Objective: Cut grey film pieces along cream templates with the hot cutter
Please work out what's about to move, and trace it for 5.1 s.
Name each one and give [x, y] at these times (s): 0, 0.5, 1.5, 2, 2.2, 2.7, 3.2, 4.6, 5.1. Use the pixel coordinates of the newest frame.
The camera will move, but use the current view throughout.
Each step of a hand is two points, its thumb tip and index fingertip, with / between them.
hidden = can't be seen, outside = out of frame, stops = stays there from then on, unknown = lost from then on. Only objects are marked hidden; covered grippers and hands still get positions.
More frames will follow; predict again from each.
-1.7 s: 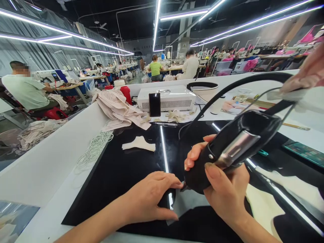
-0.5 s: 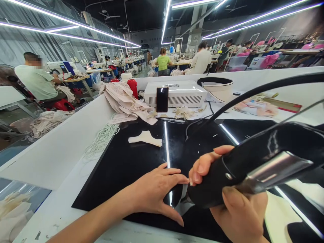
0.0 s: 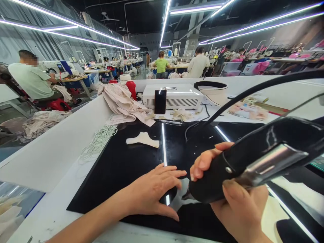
black hot cutter: [258, 159] [270, 147] [236, 140] [239, 148] [241, 146] [245, 155] [246, 158] [259, 160] [258, 161]
grey film piece: [182, 194] [173, 179] [175, 179] [175, 181] [175, 181] [175, 182] [175, 182] [179, 198] [179, 197]
left hand: [180, 222]/[184, 193] [157, 165]/[164, 165] [185, 217]/[183, 177] [185, 218]/[185, 177] [184, 215]/[184, 176] [185, 217]/[185, 177] [183, 215]/[184, 177] [179, 209]/[186, 190] [179, 209]/[186, 190]
right hand: [217, 175]/[219, 150] [233, 158]/[235, 140] [204, 148]/[212, 135] [207, 157]/[211, 142] [208, 156]/[213, 141] [214, 168]/[215, 149] [211, 171]/[211, 151] [224, 175]/[226, 151] [224, 175]/[226, 152]

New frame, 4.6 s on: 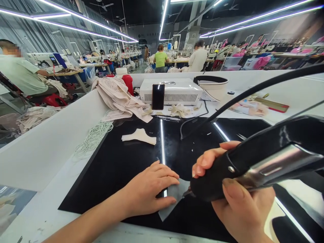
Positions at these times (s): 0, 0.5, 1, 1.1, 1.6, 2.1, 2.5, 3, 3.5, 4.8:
black hot cutter: [259, 159] [259, 159] [263, 155] [262, 161] [251, 169] [254, 168] [278, 153] [294, 153] [294, 153] [305, 150]
grey film piece: [175, 194] [174, 193] [176, 192] [175, 194] [173, 196] [174, 195] [178, 191] [181, 190] [179, 191] [175, 187]
left hand: [175, 205]/[182, 187] [174, 205]/[182, 187] [173, 208]/[183, 188] [173, 216]/[183, 191] [174, 227]/[186, 191] [176, 228]/[181, 195] [181, 227]/[187, 197] [181, 227]/[188, 198] [178, 217]/[185, 193] [168, 180]/[169, 180]
right hand: [221, 175]/[224, 148] [221, 174]/[224, 149] [222, 167]/[225, 147] [223, 172]/[224, 149] [221, 182]/[218, 156] [227, 178]/[225, 151] [242, 162]/[244, 141] [239, 160]/[246, 142] [240, 155]/[250, 140] unknown

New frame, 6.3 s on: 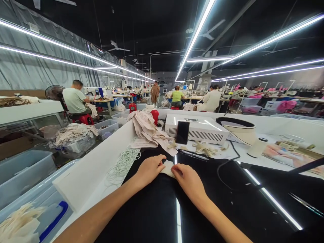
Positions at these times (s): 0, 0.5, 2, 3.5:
left hand: [165, 167]/[166, 160] [163, 164]/[163, 161] outside outside
right hand: [172, 169]/[173, 172] [172, 175]/[171, 172] outside unknown

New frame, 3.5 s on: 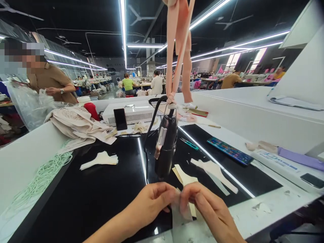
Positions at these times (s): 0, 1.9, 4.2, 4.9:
grey film piece: [180, 213] [128, 224] [134, 192] [134, 192]
grey film piece: [218, 183] [218, 183] [210, 175] [234, 160]
left hand: [178, 190]/[181, 201] [135, 193]/[134, 201] unknown
right hand: [195, 192]/[183, 204] [142, 201]/[143, 211] [211, 160]/[208, 163] [249, 161]/[242, 163]

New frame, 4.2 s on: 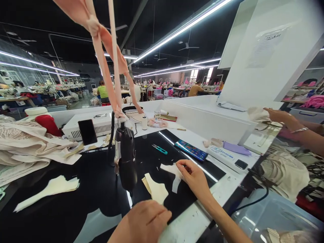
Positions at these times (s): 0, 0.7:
grey film piece: [177, 179] [197, 160]
right hand: [177, 164]/[176, 167] [202, 159]/[199, 162]

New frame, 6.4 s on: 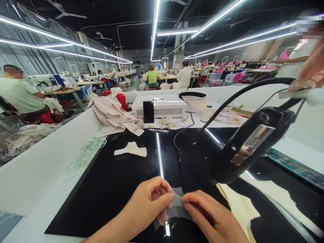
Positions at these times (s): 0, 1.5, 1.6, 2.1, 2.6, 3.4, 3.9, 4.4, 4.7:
black hot cutter: [249, 145] [249, 145] [249, 145] [249, 145] [249, 145] [249, 145] [248, 151] [219, 148] [204, 151]
grey film piece: [176, 208] [165, 197] [165, 198] [167, 196] [167, 197] [178, 203] [181, 209] stops
grey film piece: [176, 200] [165, 193] [165, 193] [166, 188] [165, 187] [176, 200] [180, 207] stops
left hand: [176, 195]/[172, 196] [156, 191]/[155, 196] [156, 191]/[155, 196] [162, 196]/[165, 201] [169, 199]/[170, 197] [172, 205]/[171, 203] [177, 213]/[173, 209] [180, 217]/[176, 210] [180, 218]/[175, 208]

